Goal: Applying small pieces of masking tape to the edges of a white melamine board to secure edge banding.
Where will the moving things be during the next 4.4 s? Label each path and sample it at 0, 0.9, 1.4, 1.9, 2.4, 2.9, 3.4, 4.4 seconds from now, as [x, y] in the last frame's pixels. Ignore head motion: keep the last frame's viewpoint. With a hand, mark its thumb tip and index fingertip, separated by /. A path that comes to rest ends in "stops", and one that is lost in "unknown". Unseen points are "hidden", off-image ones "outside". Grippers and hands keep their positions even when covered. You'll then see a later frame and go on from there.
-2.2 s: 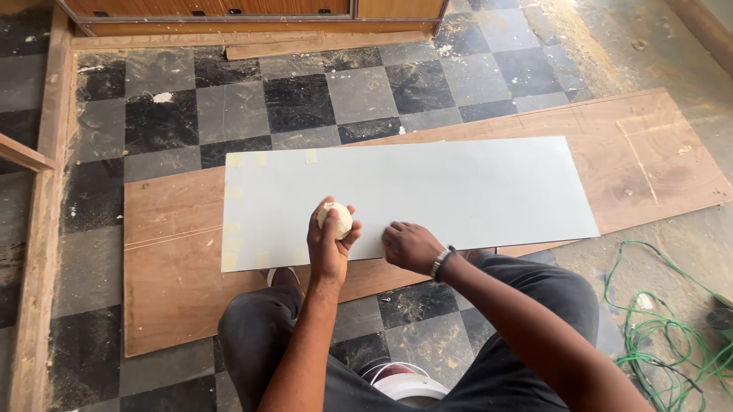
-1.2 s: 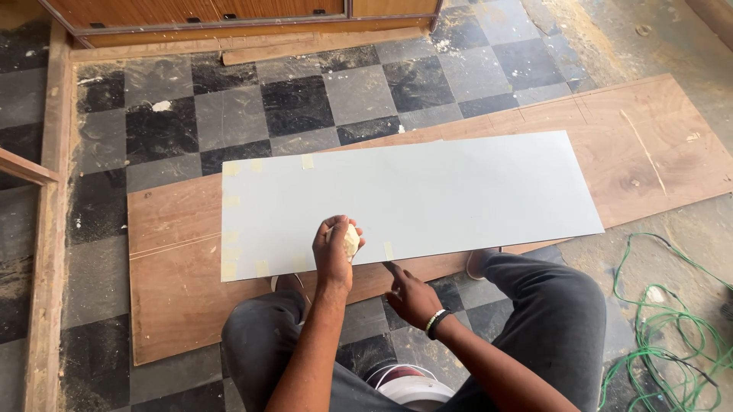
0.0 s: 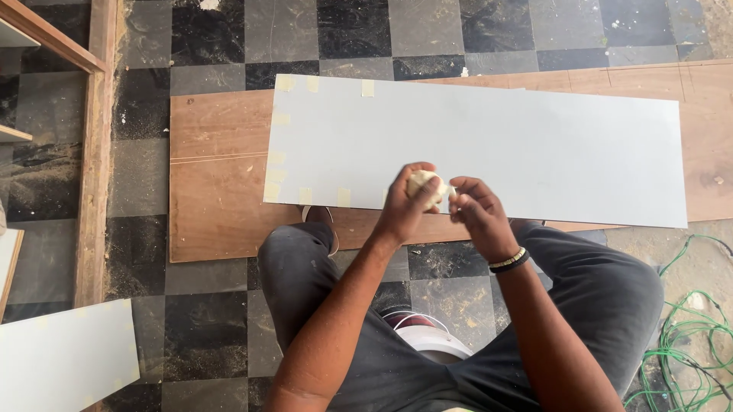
ball of crumpled masking tape: [425, 188] [424, 186] [423, 184] [424, 184] [420, 180] [421, 183] [414, 183] [446, 211]
left hand: [437, 183]/[435, 171] [426, 171]/[427, 170] [427, 170]/[427, 170] [428, 168]/[429, 168] [426, 166]/[425, 167] [435, 174]/[424, 171] [422, 172]/[417, 170] [469, 228]/[452, 211]
right hand: [455, 199]/[453, 190] [441, 219]/[442, 196] [441, 219]/[444, 202] [444, 198]/[446, 195] [452, 208]/[459, 211] [436, 236]/[447, 220] [434, 256]/[439, 243] [470, 215]/[466, 204]

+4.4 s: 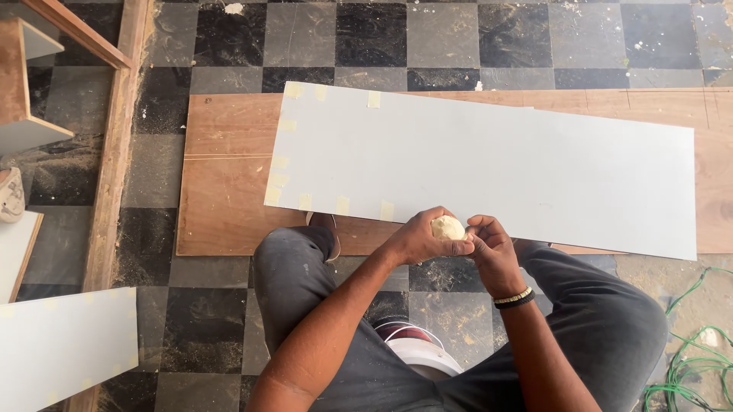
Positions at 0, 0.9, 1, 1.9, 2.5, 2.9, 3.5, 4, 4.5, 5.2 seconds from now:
long white melamine board: [483, 168] [483, 170] [480, 169] [496, 163] [498, 164] [500, 166] [501, 168] [505, 166] [509, 159] [509, 159]
ball of crumpled masking tape: [448, 230] [261, 171] [276, 175] [393, 196] [396, 198] [399, 199] [399, 199] [406, 214] [427, 224] [426, 225]
small strip of masking tape: hidden hidden hidden hidden hidden hidden [443, 260] [430, 285] [451, 240] [446, 241]
left hand: [469, 249]/[455, 229] [278, 156]/[264, 164] [296, 164]/[274, 170] [414, 200]/[393, 184] [419, 203]/[396, 186] [421, 205]/[398, 186] [419, 203]/[399, 189] [426, 223]/[411, 208] [435, 232]/[437, 210] [441, 253]/[437, 215]
right hand: [473, 235]/[470, 223] [502, 236]/[496, 236] [501, 235]/[496, 235] [434, 255]/[442, 222] [435, 243]/[443, 226] [440, 229]/[444, 234] [453, 269]/[457, 268] [442, 288]/[443, 290] [449, 255]/[439, 255] [466, 240]/[440, 253]

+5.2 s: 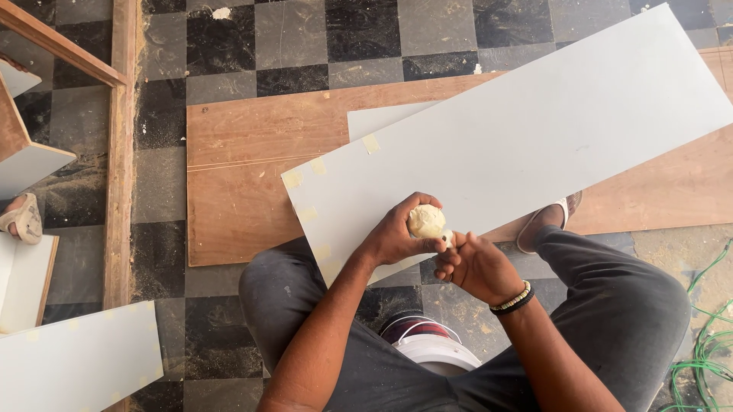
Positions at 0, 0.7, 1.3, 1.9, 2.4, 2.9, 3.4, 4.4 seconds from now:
long white melamine board: [510, 147] [510, 147] [510, 147] [510, 147] [503, 149] [487, 148] [488, 147] [511, 146]
ball of crumpled masking tape: [426, 222] [432, 230] [448, 256] [473, 255] [408, 203] [381, 198] [382, 198] [393, 189]
left hand: [443, 251]/[437, 209] [445, 239]/[443, 224] [464, 289]/[460, 222] [450, 235]/[488, 225] [408, 189]/[413, 185] [370, 172]/[387, 181] [373, 172]/[388, 180] [409, 178]/[403, 181]
right hand: [469, 235]/[442, 250] [444, 243]/[448, 221] [457, 227]/[460, 218] [501, 226]/[466, 233] [446, 240]/[447, 226] [412, 269]/[405, 244] [404, 252]/[406, 246] [438, 274]/[447, 273]

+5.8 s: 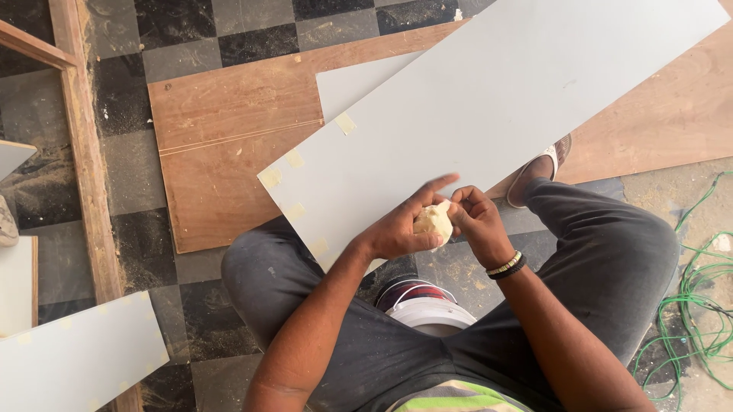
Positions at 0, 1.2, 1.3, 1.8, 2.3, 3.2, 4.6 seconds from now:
long white melamine board: [487, 101] [478, 113] [469, 112] [453, 113] [453, 114] [475, 117] [466, 120]
ball of crumpled masking tape: [433, 223] [409, 181] [407, 177] [404, 176] [401, 174] [415, 185] [419, 194]
small strip of masking tape: [337, 300] [337, 300] [337, 300] [337, 300] [389, 289] [439, 278] [398, 196]
left hand: [442, 241]/[452, 179] [426, 179]/[415, 166] [419, 174]/[412, 158] [418, 173]/[413, 160] [413, 170]/[412, 160] [438, 194]/[423, 166] [439, 203]/[431, 177]
right hand: [451, 210]/[452, 202] [500, 194]/[506, 192] [480, 209]/[490, 192] [434, 262]/[430, 244] [430, 254]/[428, 249] [453, 286]/[450, 267] [441, 250]/[425, 223]

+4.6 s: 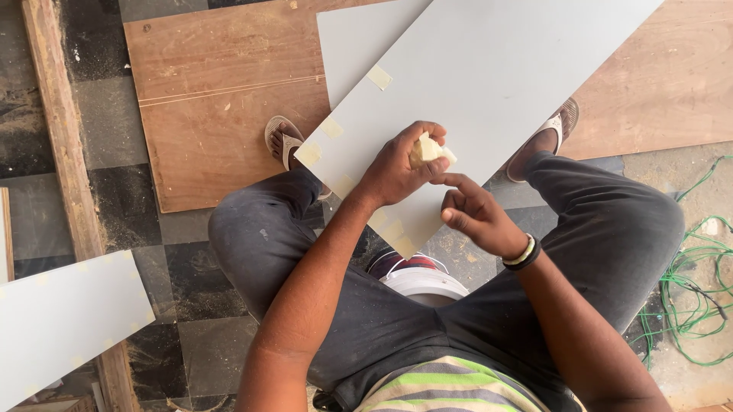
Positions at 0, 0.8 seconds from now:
small strip of masking tape: [447, 156] [437, 200]
right hand: [448, 214]/[431, 184] [446, 195]/[453, 191]

